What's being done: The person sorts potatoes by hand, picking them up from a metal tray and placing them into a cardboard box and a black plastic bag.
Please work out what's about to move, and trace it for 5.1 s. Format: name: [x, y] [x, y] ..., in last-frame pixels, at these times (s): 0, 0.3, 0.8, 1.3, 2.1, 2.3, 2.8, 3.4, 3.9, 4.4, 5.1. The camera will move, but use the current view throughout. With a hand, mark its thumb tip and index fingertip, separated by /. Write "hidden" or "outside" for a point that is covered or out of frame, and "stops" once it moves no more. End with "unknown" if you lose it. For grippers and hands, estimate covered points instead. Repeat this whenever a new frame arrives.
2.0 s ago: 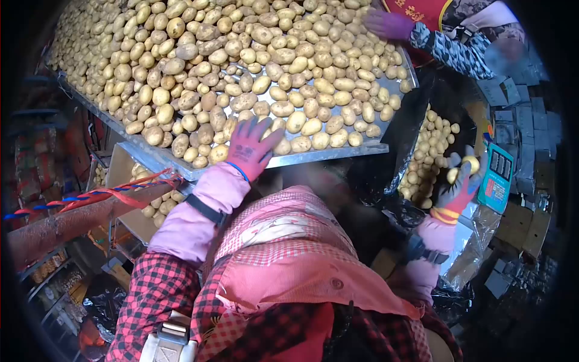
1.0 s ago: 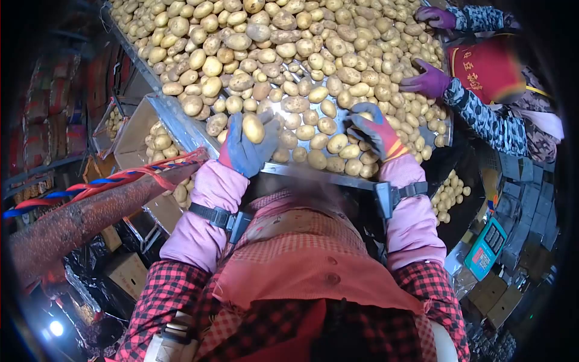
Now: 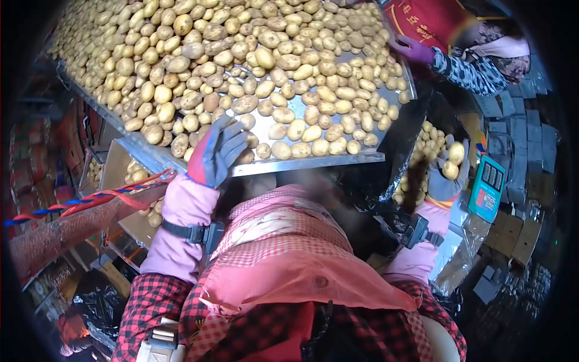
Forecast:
left hand: [213, 128]/[229, 119] [217, 158]/[231, 154] [203, 159]/[215, 151] [205, 138]/[188, 119] [218, 136]/[186, 115] [213, 135]/[182, 117] [214, 135]/[187, 116] [215, 134]/[189, 115] [215, 133]/[192, 114] unknown
right hand: [458, 157]/[455, 141] [407, 155]/[417, 146] [301, 116]/[304, 98] [314, 85]/[311, 48] [218, 125]/[199, 99] [227, 84]/[224, 62] [306, 69]/[320, 51] [282, 32]/[300, 15] [311, 51]/[319, 34] [341, 61]/[339, 55] [327, 25]/[318, 21]

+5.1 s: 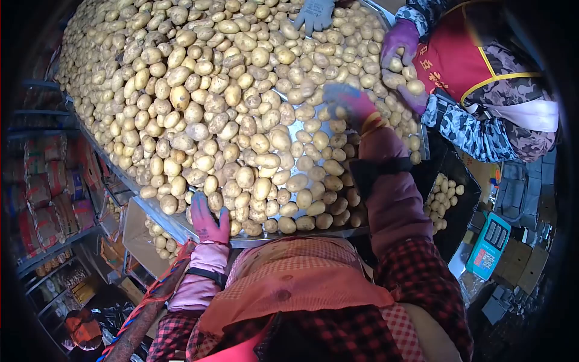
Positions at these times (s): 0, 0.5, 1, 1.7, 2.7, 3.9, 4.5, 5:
pair of yellow potatoes: hidden [303, 132] [368, 190] hidden hidden hidden hidden hidden
right hand: [332, 95]/[324, 88] [307, 137]/[311, 116] [377, 183]/[373, 169] [366, 106]/[376, 81] [273, 105]/[278, 84] [326, 114]/[332, 94] [361, 148]/[355, 138] [439, 203]/[453, 196]

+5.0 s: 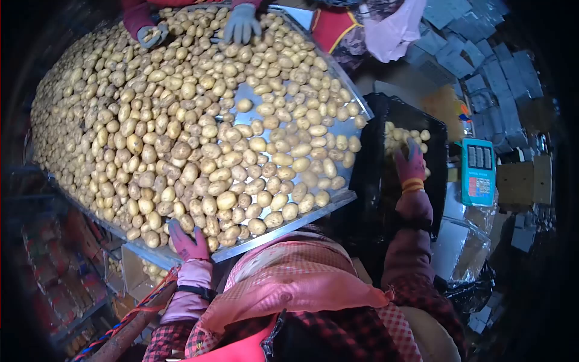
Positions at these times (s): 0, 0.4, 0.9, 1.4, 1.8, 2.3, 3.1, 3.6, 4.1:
oval yellow potato: hidden hidden [286, 116] [447, 145] hidden hidden hidden hidden hidden
right hand: [395, 150]/[408, 137] [324, 94]/[336, 81] [294, 113]/[289, 108] [432, 151]/[460, 143] [392, 141]/[403, 127] [350, 101]/[345, 87] [407, 84]/[422, 71] [346, 112]/[356, 93] [270, 57]/[276, 45]

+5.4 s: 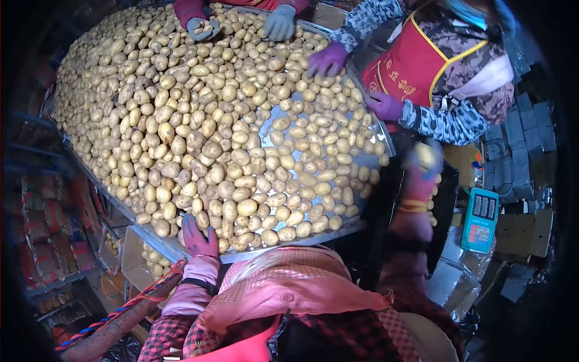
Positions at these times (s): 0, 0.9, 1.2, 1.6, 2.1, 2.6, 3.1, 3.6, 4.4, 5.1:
pair of round potatoes: hidden hidden hidden hidden [298, 88] [300, 123] [368, 194] [252, 273] hidden hidden
left hand: [210, 230]/[190, 216] [211, 230]/[189, 215] [211, 231]/[189, 215] [211, 231]/[189, 215] [211, 231]/[189, 215] [210, 229]/[189, 215] [209, 232]/[187, 219] [231, 294]/[229, 281] [228, 318]/[226, 310] [165, 279]/[156, 274]
right hand: [402, 160]/[414, 149] [271, 125]/[274, 108] [279, 129]/[276, 112] [311, 103]/[304, 86] [297, 94]/[297, 80] [314, 122]/[291, 108] [367, 190]/[361, 182] [256, 287]/[245, 275] [253, 267]/[250, 264] [312, 232]/[310, 230]

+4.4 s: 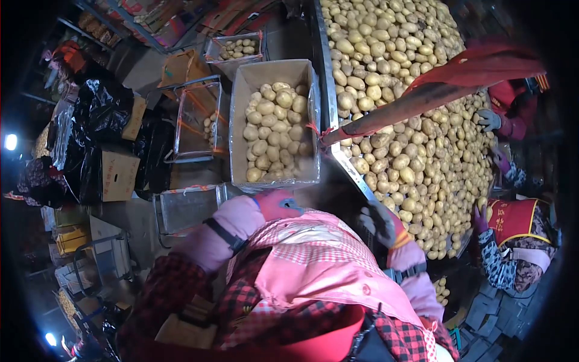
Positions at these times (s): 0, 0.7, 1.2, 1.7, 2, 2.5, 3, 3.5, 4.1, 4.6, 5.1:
large pale potato: hidden hidden [287, 135] [278, 136] [276, 132] [274, 95] [273, 69] hidden hidden hidden hidden
large oval potato: hidden hidden hidden hidden hidden hidden hidden [293, 146] [271, 143] [294, 169] [297, 170]
left hand: [297, 213]/[297, 204] [296, 122]/[288, 108] [287, 138]/[293, 128] [265, 122]/[290, 130] [262, 118]/[288, 124] [236, 133]/[238, 118] [277, 106]/[276, 102] [300, 147]/[305, 144] [265, 122]/[277, 121] [251, 120]/[261, 118] [290, 171]/[290, 168]
right hand: [379, 208]/[369, 203] [405, 236]/[401, 233] stops

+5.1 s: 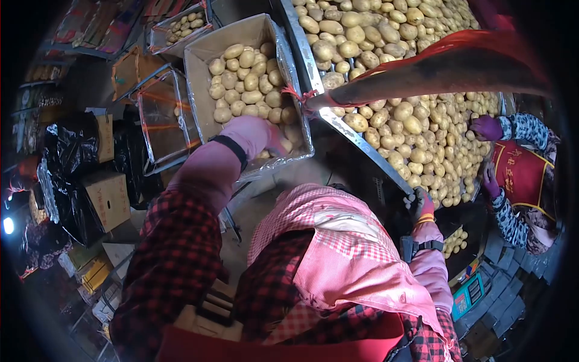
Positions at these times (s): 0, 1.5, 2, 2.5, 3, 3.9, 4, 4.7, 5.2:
large oblong potato: hidden hidden hidden hidden [246, 123] [273, 117] [270, 135] hidden hidden
left hand: [277, 146]/[276, 141] [290, 149]/[286, 145] [291, 145]/[281, 136] [290, 141]/[286, 136] [239, 111]/[255, 116] [254, 100]/[258, 98] [254, 102]/[255, 96] [318, 158]/[330, 155] [376, 106]/[375, 75]

